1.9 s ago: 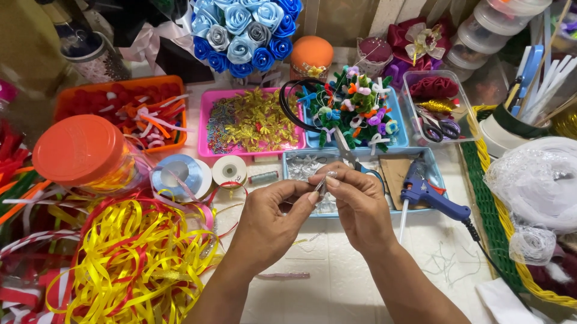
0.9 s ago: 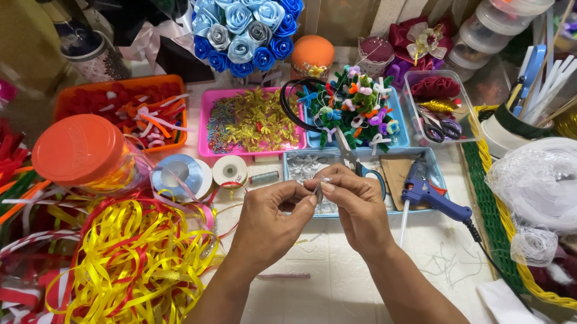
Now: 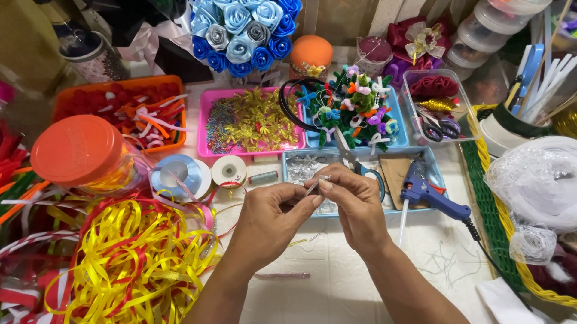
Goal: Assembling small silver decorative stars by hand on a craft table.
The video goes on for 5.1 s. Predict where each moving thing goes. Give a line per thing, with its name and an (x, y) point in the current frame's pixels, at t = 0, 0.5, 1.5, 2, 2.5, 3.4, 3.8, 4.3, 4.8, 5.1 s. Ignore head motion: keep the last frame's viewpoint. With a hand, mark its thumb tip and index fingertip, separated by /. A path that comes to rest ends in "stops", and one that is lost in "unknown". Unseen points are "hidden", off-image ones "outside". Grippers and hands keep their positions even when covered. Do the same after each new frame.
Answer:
thin silver ribbon piece: (316, 184) (317, 184) (323, 182) (325, 184) (323, 179) (329, 181) (325, 185) (324, 189) stops
left hand: (320, 198)/(308, 217) (320, 196)/(323, 196) (321, 194)/(326, 212) (319, 199)/(327, 221) (305, 183)/(327, 203) (326, 200)/(325, 198) (328, 199)/(319, 183) (327, 203)/(329, 196) (322, 197)/(323, 211) (322, 199)/(322, 212)
right hand: (321, 183)/(311, 188) (324, 182)/(313, 184) (326, 181)/(311, 181) (325, 180)/(314, 183) (329, 179)/(326, 180) (333, 178)/(321, 178) (329, 182)/(316, 178) (321, 187)/(309, 188) (322, 185)/(306, 183) (325, 186)/(314, 186)

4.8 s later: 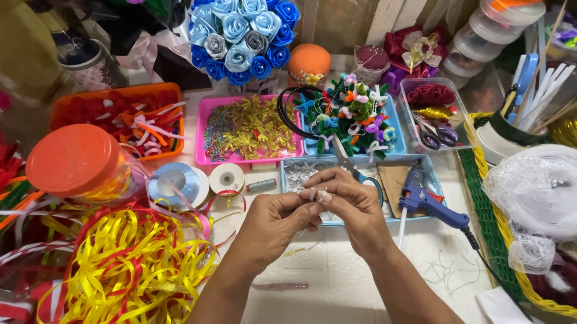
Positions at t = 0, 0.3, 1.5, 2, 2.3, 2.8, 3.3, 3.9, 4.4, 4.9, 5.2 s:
thin silver ribbon piece: (319, 196) (319, 196) (321, 202) (320, 205) (323, 210) (324, 209) (326, 208) hidden hidden (322, 195) (326, 199)
left hand: (320, 206)/(322, 220) (321, 208)/(321, 221) (325, 208)/(327, 215) (327, 213)/(325, 224) (329, 217)/(325, 229) (326, 217)/(329, 217) (319, 212)/(323, 215) (318, 217)/(325, 224) (320, 219)/(325, 219) (319, 205)/(323, 203) (323, 209)/(327, 207)
right hand: (320, 194)/(305, 192) (323, 195)/(313, 195) (326, 194)/(326, 201) (325, 203)/(317, 197) (324, 205)/(326, 210) (323, 204)/(327, 211) (338, 191)/(326, 190) (326, 211)/(307, 199) (330, 209)/(328, 215) (329, 204)/(323, 197) (323, 201)/(325, 205)

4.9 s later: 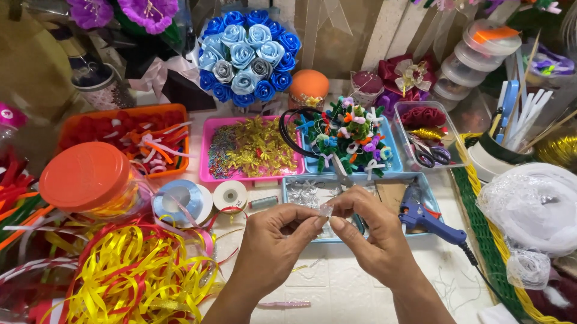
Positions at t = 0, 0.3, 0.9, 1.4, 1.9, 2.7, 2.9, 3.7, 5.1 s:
thin silver ribbon piece: (325, 211) (330, 215) (363, 221) (343, 222) (343, 226) (340, 229) (338, 230) (339, 234) (316, 217)
left hand: (323, 220)/(327, 218) (326, 224)/(330, 222) (352, 287)/(354, 280) (342, 234)/(340, 220) (342, 235)/(342, 231) (341, 234)/(336, 231) (341, 234)/(338, 222) (331, 233)/(342, 223) (316, 205)/(312, 202)
right hand: (333, 218)/(327, 212) (327, 216)/(328, 220) (368, 196)/(366, 204) (351, 209)/(348, 215) (345, 208)/(345, 219) (339, 214)/(337, 223) (338, 217)/(338, 224) (330, 225)/(334, 228) (318, 215)/(301, 219)

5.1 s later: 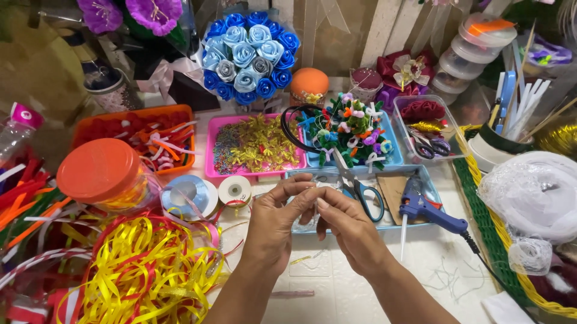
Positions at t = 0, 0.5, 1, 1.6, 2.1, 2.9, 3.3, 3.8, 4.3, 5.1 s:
thin silver ribbon piece: (316, 203) (320, 194) (321, 195) (315, 194) (328, 196) (322, 180) (325, 180) (312, 178) stops
left hand: (316, 192)/(312, 190) (322, 199)/(324, 186) (321, 200)/(321, 195) (310, 193)/(309, 189) (326, 187)/(329, 182) (326, 192)/(328, 174) (329, 189)/(333, 175) (308, 175)/(312, 166) (315, 180)/(318, 171) (313, 179)/(320, 174)
right hand: (318, 202)/(303, 206) (323, 204)/(306, 194) (324, 204)/(311, 203) (336, 201)/(323, 197) (332, 196)/(298, 181) (326, 192)/(326, 205) (330, 191)/(327, 199) (316, 192)/(312, 187) (325, 187)/(325, 199) (329, 183)/(330, 196)

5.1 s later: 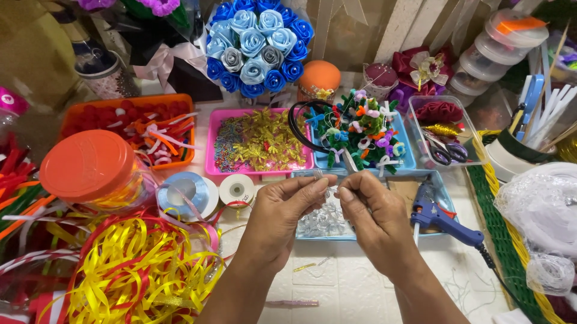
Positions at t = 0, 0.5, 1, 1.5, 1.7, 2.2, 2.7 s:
thin silver ribbon piece: (328, 184) (325, 182) (321, 180) (321, 181) (320, 180) (337, 183) (344, 192)
left hand: (325, 185)/(332, 179) (325, 184)/(332, 178) (319, 180)/(325, 172) (320, 178)/(322, 166) (318, 176)/(324, 168) (329, 183)/(335, 178) (342, 198)/(347, 195)
right hand: (343, 190)/(343, 205) (342, 188)/(343, 202) (332, 195)/(333, 206) (326, 199)/(329, 214) (322, 199)/(324, 213) (352, 184)/(342, 181) (344, 196)/(340, 189)

